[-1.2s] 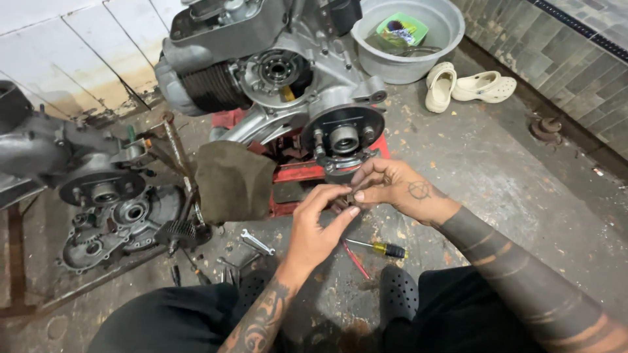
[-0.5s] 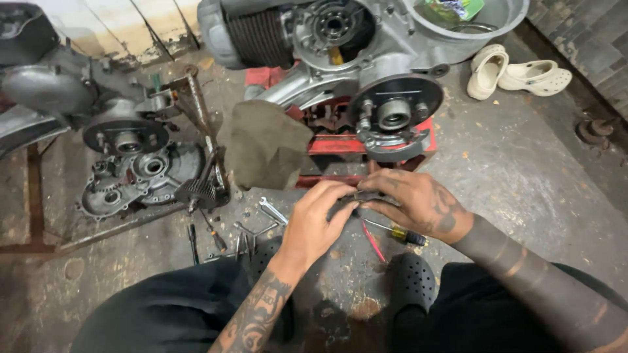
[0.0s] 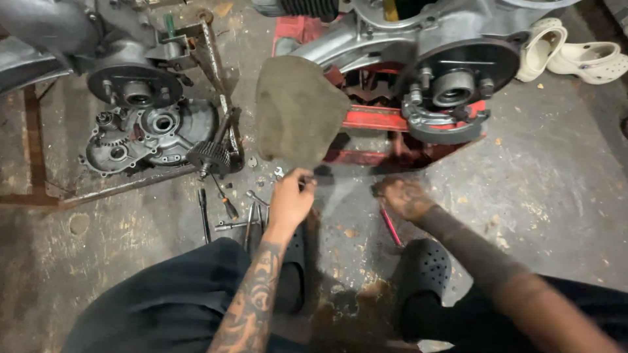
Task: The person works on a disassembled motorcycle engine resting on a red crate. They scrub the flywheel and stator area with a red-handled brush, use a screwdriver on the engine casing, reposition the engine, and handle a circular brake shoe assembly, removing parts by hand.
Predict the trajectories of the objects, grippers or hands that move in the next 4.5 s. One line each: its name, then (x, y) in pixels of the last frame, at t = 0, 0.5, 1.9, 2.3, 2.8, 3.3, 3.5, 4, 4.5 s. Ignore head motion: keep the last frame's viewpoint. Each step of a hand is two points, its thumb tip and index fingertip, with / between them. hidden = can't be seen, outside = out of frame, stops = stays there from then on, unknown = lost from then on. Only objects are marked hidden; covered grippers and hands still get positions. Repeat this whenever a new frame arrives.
curved metal brake shoe: (446, 133) (446, 133) (438, 142) (430, 179) (390, 202) (393, 181) (395, 186) (386, 194) (378, 186)
curved metal brake shoe: (437, 119) (437, 119) (436, 116) (428, 124) (381, 158) (408, 139) (412, 154) (405, 217) (414, 228)
left hand: (315, 186)/(314, 179) (346, 183)/(346, 173) (402, 123)/(399, 104) (393, 161)/(404, 145) (365, 192)/(365, 190) (388, 201)/(382, 201) (393, 219)/(385, 196) (400, 201)/(381, 152) (385, 196)/(374, 173)
right hand: (392, 200)/(390, 197) (363, 200)/(363, 189) (455, 126)/(460, 117) (444, 167)/(447, 150) (392, 177)/(394, 172) (413, 169)/(421, 151) (404, 177)/(412, 156) (397, 202)/(406, 176) (409, 189)/(419, 169)

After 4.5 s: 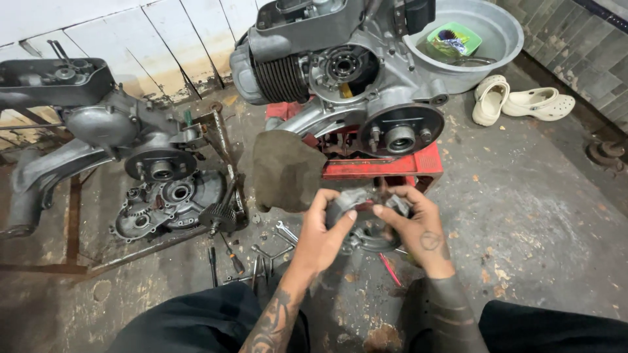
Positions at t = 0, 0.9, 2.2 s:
curved metal brake shoe: (341, 204) (332, 214) (308, 229)
curved metal brake shoe: (381, 238) (371, 264) (369, 278)
left hand: (353, 215)/(345, 200) (351, 230)/(339, 217) (314, 227)/(310, 227)
right hand: (376, 210)/(382, 194) (354, 237)/(359, 227) (363, 245)/(369, 247)

